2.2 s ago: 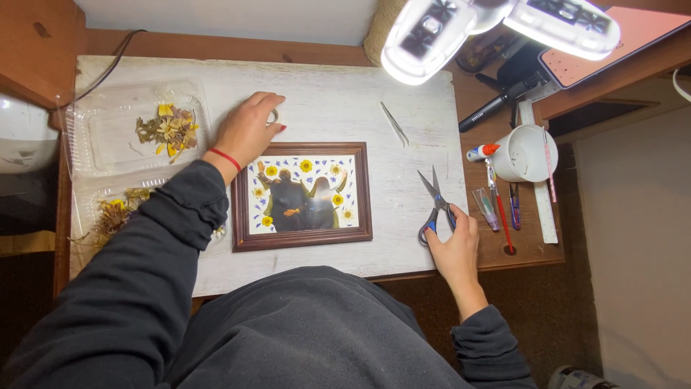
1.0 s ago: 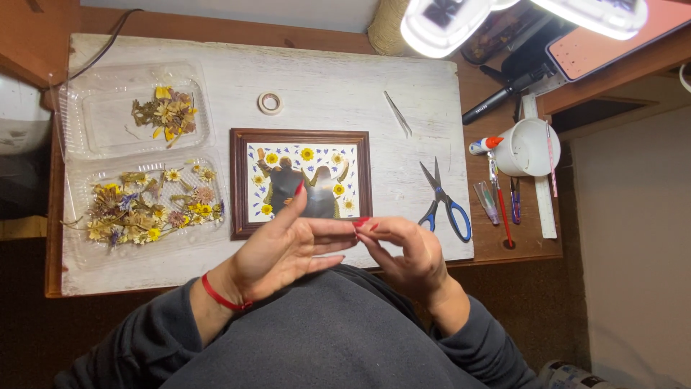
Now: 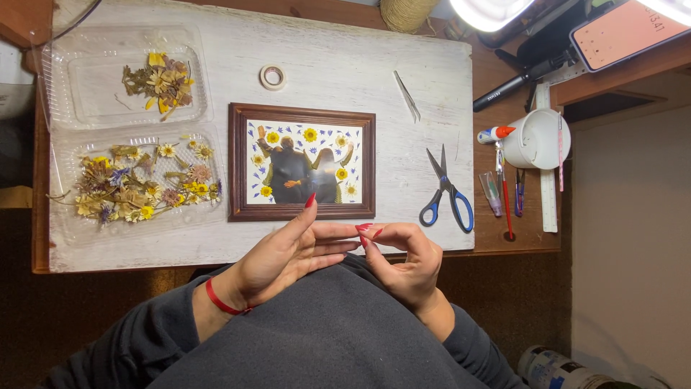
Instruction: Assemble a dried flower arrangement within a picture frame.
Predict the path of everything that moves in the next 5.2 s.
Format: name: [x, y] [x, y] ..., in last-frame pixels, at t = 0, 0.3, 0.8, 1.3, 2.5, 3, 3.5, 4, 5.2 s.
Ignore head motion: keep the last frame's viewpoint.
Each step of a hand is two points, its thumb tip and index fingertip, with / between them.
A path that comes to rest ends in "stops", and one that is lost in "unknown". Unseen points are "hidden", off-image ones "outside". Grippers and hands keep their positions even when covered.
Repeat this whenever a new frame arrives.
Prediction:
left hand: [308, 202]/[358, 230] [305, 198]/[355, 229] [302, 197]/[354, 237] [300, 194]/[354, 238] [302, 194]/[355, 232] [299, 192]/[353, 226] [298, 190]/[350, 223] [288, 189]/[331, 201] [340, 205]/[346, 160]
right hand: [368, 241]/[378, 230] [365, 239]/[375, 226] [365, 248]/[372, 236] [363, 247]/[364, 233] [362, 242]/[366, 230] [355, 233]/[368, 221] [358, 233]/[365, 214] [393, 147]/[396, 139] [409, 103]/[414, 103]

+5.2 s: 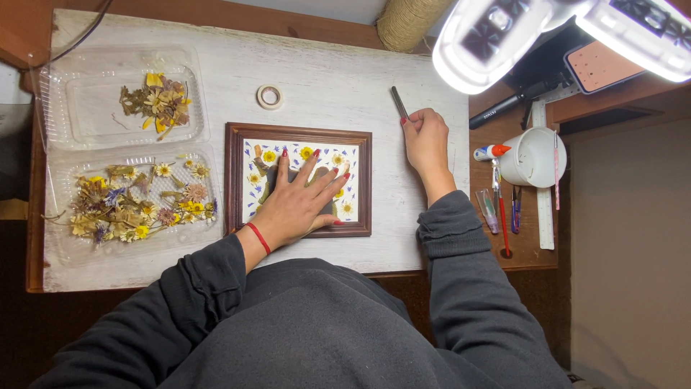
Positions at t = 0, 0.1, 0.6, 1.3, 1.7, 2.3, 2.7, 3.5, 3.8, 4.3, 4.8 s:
metal tweezers: [402, 108] [400, 107] [375, 143] [362, 147] [385, 104] [386, 128] [380, 210] [380, 240] [376, 245] [365, 257] [363, 256]
left hand: [339, 221]/[346, 177] [340, 222]/[347, 176] [341, 223]/[347, 177] [338, 228]/[344, 182] [321, 228]/[320, 182] [237, 190]/[298, 177] [241, 187]/[328, 203] [242, 190]/[340, 224] [240, 189]/[340, 226] stops
right hand: [406, 121]/[411, 121] [406, 123]/[410, 122] [367, 150]/[370, 148] [354, 155]/[358, 153] [378, 109]/[382, 111] [382, 131]/[383, 126] [375, 204]/[375, 194] [380, 224]/[380, 218] [375, 227]/[376, 223] [364, 233]/[370, 228] [359, 235]/[370, 227]

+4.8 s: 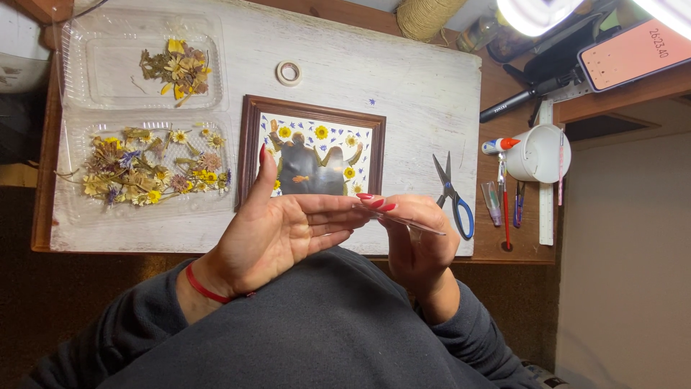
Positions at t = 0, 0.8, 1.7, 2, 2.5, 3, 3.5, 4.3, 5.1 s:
metal tweezers: [401, 219] [398, 222] [405, 212] [405, 211] [406, 209] [404, 213] [405, 212] [431, 204] [399, 218]
left hand: [259, 152]/[357, 202] [260, 152]/[360, 202] [267, 158]/[355, 189] [266, 158]/[355, 191] [267, 158]/[355, 189] [268, 159]/[355, 189] [275, 160]/[357, 187] [271, 159]/[358, 184] [281, 172]/[365, 189]
right hand: [377, 213]/[392, 204] [374, 212]/[389, 204] [386, 210]/[402, 199] [386, 210]/[401, 199] [387, 208]/[400, 200] [386, 211]/[401, 199] [384, 208]/[397, 198] [413, 202]/[416, 198] [370, 202]/[375, 189]

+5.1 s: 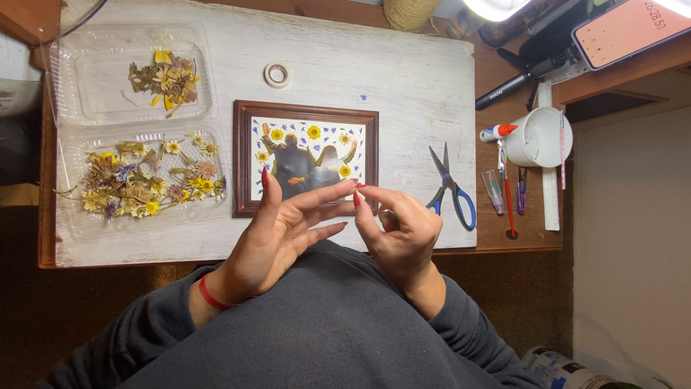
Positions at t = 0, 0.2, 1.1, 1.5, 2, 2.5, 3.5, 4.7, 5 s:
metal tweezers: [389, 214] [389, 212] [397, 211] [405, 204] [425, 170] [445, 165] [391, 223] [410, 193] [410, 194]
left hand: [262, 176]/[354, 187] [268, 178]/[352, 189] [278, 182]/[353, 189] [275, 180]/[357, 196] [262, 166]/[352, 189] [256, 165]/[345, 183] [250, 171]/[350, 177] [265, 175]/[356, 184] [268, 176]/[357, 184]
right hand: [359, 200]/[363, 187] [364, 197]/[367, 187] [366, 201]/[365, 190] [372, 200]/[369, 194] [409, 173]/[410, 173] [437, 165]/[425, 175] [363, 200]/[370, 191] [383, 190]/[386, 181] [385, 191]/[388, 181]

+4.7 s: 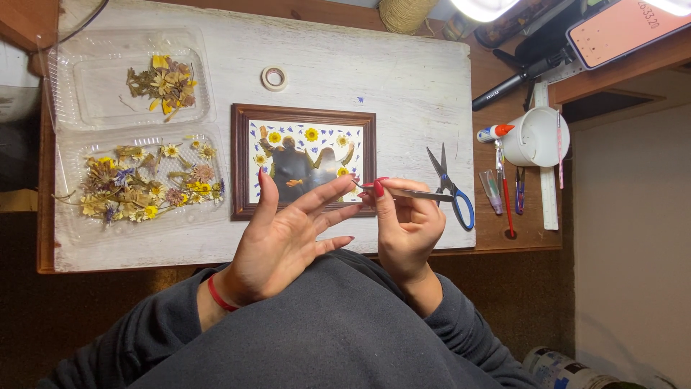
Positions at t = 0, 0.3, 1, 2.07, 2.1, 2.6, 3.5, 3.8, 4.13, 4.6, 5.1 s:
metal tweezers: [405, 192] [405, 193] [405, 182] [393, 182] [393, 182] [407, 189] [397, 216] [393, 221] [388, 216] stops
left hand: [260, 176]/[351, 184] [263, 178]/[352, 184] [252, 166]/[344, 178] [288, 193]/[347, 184] [291, 197]/[347, 185] [263, 177]/[343, 181] [269, 169]/[356, 231] [272, 167]/[355, 233] [272, 166]/[352, 229] stops
right hand: [378, 190]/[381, 181] [380, 190]/[383, 181] [385, 183]/[380, 176] [378, 182]/[370, 177] [378, 183]/[370, 178] [382, 186]/[379, 178] [379, 226]/[368, 223] [375, 234]/[367, 228] [372, 230]/[368, 227] stops

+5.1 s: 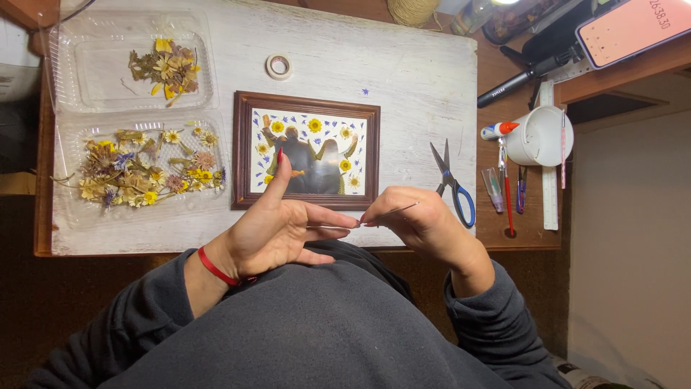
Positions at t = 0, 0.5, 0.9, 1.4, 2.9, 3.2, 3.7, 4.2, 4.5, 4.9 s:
metal tweezers: [389, 214] [395, 189] [391, 141] [377, 138] [376, 137] [377, 136] [390, 130] [409, 79] [401, 78] [396, 80]
left hand: [277, 157]/[353, 222] [277, 157]/[349, 207] [309, 174]/[312, 172] [326, 159]/[329, 154] [341, 170]/[343, 145] [343, 171]/[343, 144] [341, 167]/[338, 142] [357, 117]/[363, 92] [359, 121]/[364, 95] [351, 122]/[353, 95]
right hand: [373, 226]/[370, 220] [375, 207]/[369, 206] [373, 145]/[385, 139] [362, 140]/[370, 138] [361, 140]/[368, 139] [363, 139]/[369, 136] [371, 135]/[377, 131] [393, 85]/[402, 80] [387, 84]/[396, 81] [387, 89]/[395, 82]

